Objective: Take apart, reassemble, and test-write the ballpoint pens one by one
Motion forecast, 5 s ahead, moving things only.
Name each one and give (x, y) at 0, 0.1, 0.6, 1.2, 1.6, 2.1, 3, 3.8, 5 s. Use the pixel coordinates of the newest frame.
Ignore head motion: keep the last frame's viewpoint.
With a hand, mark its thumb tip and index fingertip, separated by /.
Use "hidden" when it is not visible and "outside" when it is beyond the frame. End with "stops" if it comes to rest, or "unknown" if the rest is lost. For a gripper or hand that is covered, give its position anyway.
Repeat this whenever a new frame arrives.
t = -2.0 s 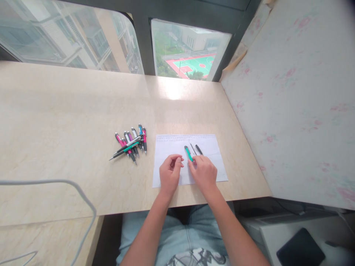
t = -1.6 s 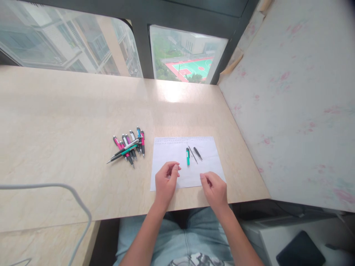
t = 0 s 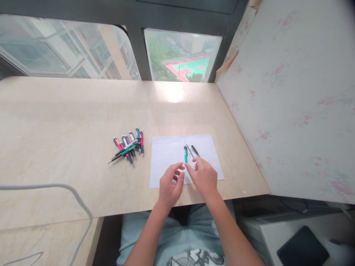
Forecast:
green pen barrel with clip: (186, 154) (186, 154) (174, 166) (171, 165) (170, 165) (171, 166) (179, 167) (170, 162) (171, 161)
thin black ink refill: (190, 151) (190, 151) (190, 151) (190, 151) (190, 151) (190, 151) (190, 151) (190, 151) (192, 164)
left hand: (183, 175)/(183, 166) (180, 171)/(181, 165) (177, 169)/(177, 165) (172, 166)/(174, 166) (171, 166)/(173, 166) (171, 165)/(174, 165) (178, 167)/(181, 167) (173, 163)/(173, 161) (174, 162)/(175, 160)
right hand: (189, 165)/(193, 163) (184, 163)/(189, 162) (183, 173)/(183, 172) (193, 155)/(191, 155) (191, 157)/(189, 158) (189, 169)/(187, 170) (189, 171)/(188, 172) (197, 162)/(197, 160) (202, 169)/(199, 168)

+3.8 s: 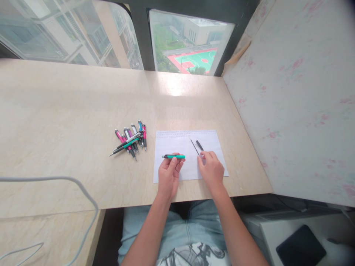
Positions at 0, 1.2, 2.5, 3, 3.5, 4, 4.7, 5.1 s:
green pen barrel with clip: (174, 157) (176, 155) (175, 156) (179, 158) (180, 159) (182, 159) (176, 158) (176, 158)
thin black ink refill: (195, 148) (197, 160) (203, 157) (198, 158) (197, 159) (198, 159) (194, 156) (191, 157)
left hand: (177, 158)/(177, 156) (179, 158)/(179, 155) (177, 158)/(177, 155) (183, 160)/(183, 157) (183, 161)/(184, 158) (185, 162)/(186, 159) (178, 159)/(179, 156) (177, 159)/(178, 156)
right hand: (201, 158)/(201, 155) (207, 166)/(204, 165) (215, 157)/(213, 157) (206, 159)/(204, 157) (202, 159)/(201, 159) (198, 158)/(198, 160) (193, 162)/(191, 158) (198, 149)/(196, 146)

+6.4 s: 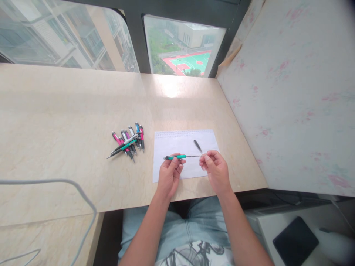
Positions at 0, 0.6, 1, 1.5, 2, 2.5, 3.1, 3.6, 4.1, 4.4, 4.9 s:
black pen grip with metal tip: (197, 146) (197, 146) (197, 146) (210, 155) (209, 157) (196, 158) stops
right hand: (205, 156)/(207, 157) (195, 159)/(196, 156) (200, 150)/(200, 149) (218, 157)/(216, 154) (217, 159)/(216, 156) (204, 160)/(203, 157) (205, 158)/(206, 168) (204, 161)/(203, 160) (201, 162)/(200, 159) (204, 158)/(201, 159) (203, 159)/(199, 156)

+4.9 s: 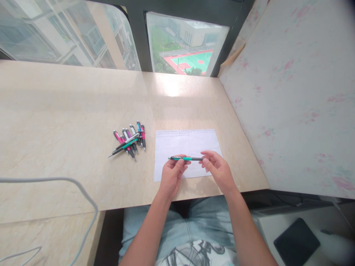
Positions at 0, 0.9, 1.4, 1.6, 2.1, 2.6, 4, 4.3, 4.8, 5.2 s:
green pen barrel with clip: (180, 159) (179, 160) (199, 158) (218, 149) (227, 154) (226, 149) (217, 150) stops
black pen grip with metal tip: (199, 159) (197, 164) (193, 178) (207, 166) (210, 165) (211, 158) (206, 164) stops
left hand: (184, 160)/(184, 156) (185, 162)/(186, 158) (196, 170)/(198, 168) (187, 166)/(190, 163) (180, 164)/(183, 161) stops
right hand: (204, 159)/(201, 156) (203, 162)/(203, 173) (201, 156)/(194, 158) (219, 149)/(213, 149) (237, 149)/(230, 159) (231, 146)/(227, 146) (219, 148)/(223, 143) stops

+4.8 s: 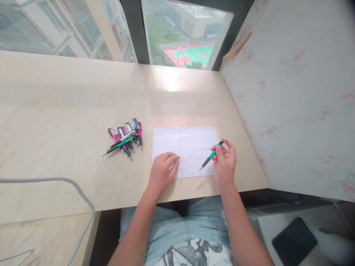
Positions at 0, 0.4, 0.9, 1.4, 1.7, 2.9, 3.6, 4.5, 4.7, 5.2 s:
green pen barrel with clip: (216, 149) (216, 149) (217, 144) (212, 135) (212, 132) (211, 130) (210, 131) (223, 130) (212, 138) (214, 142)
black pen grip with metal tip: (205, 163) (205, 163) (204, 155) (202, 134) (197, 126) (200, 132) (199, 132) (206, 136) (208, 153) (207, 160)
right hand: (218, 147)/(222, 141) (218, 146)/(223, 140) (219, 140)/(219, 137) (209, 128)/(211, 135) (204, 127)/(201, 126) (195, 129)/(196, 134) (195, 130)/(197, 134) (215, 124)/(206, 129) (209, 136)/(209, 131) (210, 143)/(213, 134)

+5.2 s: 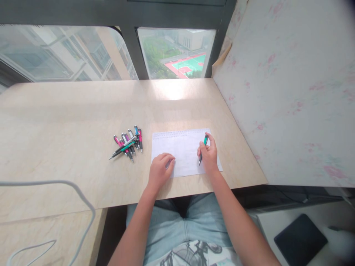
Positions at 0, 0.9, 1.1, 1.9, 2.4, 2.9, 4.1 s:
green pen barrel with clip: (205, 141) (196, 141) (215, 136) (241, 136) stops
right hand: (201, 143)/(205, 134) (197, 145)/(196, 143) (216, 142)/(217, 144) (247, 141)/(244, 143) (245, 142)/(243, 144) (243, 139)/(243, 142) (244, 136)/(244, 137)

